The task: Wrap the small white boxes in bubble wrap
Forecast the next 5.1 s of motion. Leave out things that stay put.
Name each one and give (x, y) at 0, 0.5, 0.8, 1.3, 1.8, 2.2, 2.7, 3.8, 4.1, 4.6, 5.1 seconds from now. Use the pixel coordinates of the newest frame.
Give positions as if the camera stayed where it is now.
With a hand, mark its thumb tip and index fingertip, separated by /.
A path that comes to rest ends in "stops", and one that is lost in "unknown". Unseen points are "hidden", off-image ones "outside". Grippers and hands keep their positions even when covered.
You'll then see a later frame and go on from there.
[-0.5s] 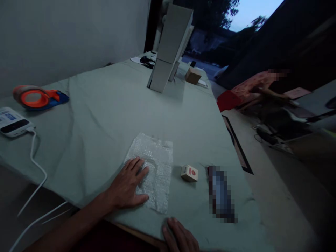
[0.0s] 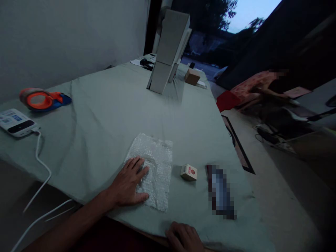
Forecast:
small white box with red logo: (189, 172) (189, 172) (189, 172) (189, 172) (188, 172) (159, 161) (153, 163) stops
clear bubble wrap sheet: (150, 171) (150, 171) (146, 167) (150, 166) (149, 168) (149, 168) (149, 168) (151, 168) (152, 161) (152, 157) (152, 156)
left hand: (145, 196)/(149, 168) (145, 197)/(150, 170) (146, 196)/(151, 170) (151, 189)/(154, 166) (156, 198)/(157, 168) (156, 196)/(158, 167) (143, 192)/(144, 162) (135, 199)/(143, 174) (143, 171)/(144, 170) (148, 161)/(148, 161) (148, 160)/(148, 160)

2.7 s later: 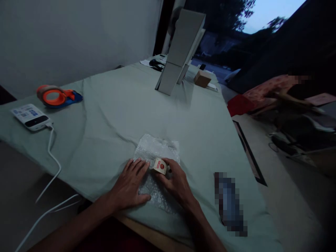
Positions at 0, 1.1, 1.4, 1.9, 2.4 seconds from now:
clear bubble wrap sheet: (155, 172) (157, 171) (158, 164) (159, 160) (159, 159)
left hand: (147, 195)/(150, 164) (139, 202)/(149, 177) (148, 174)/(150, 172) (154, 163)/(154, 164) (154, 162)/(154, 163)
right hand: (158, 173)/(160, 161) (167, 192)/(164, 194) (166, 185)/(168, 174) (166, 166)/(166, 168) (165, 164)/(164, 163)

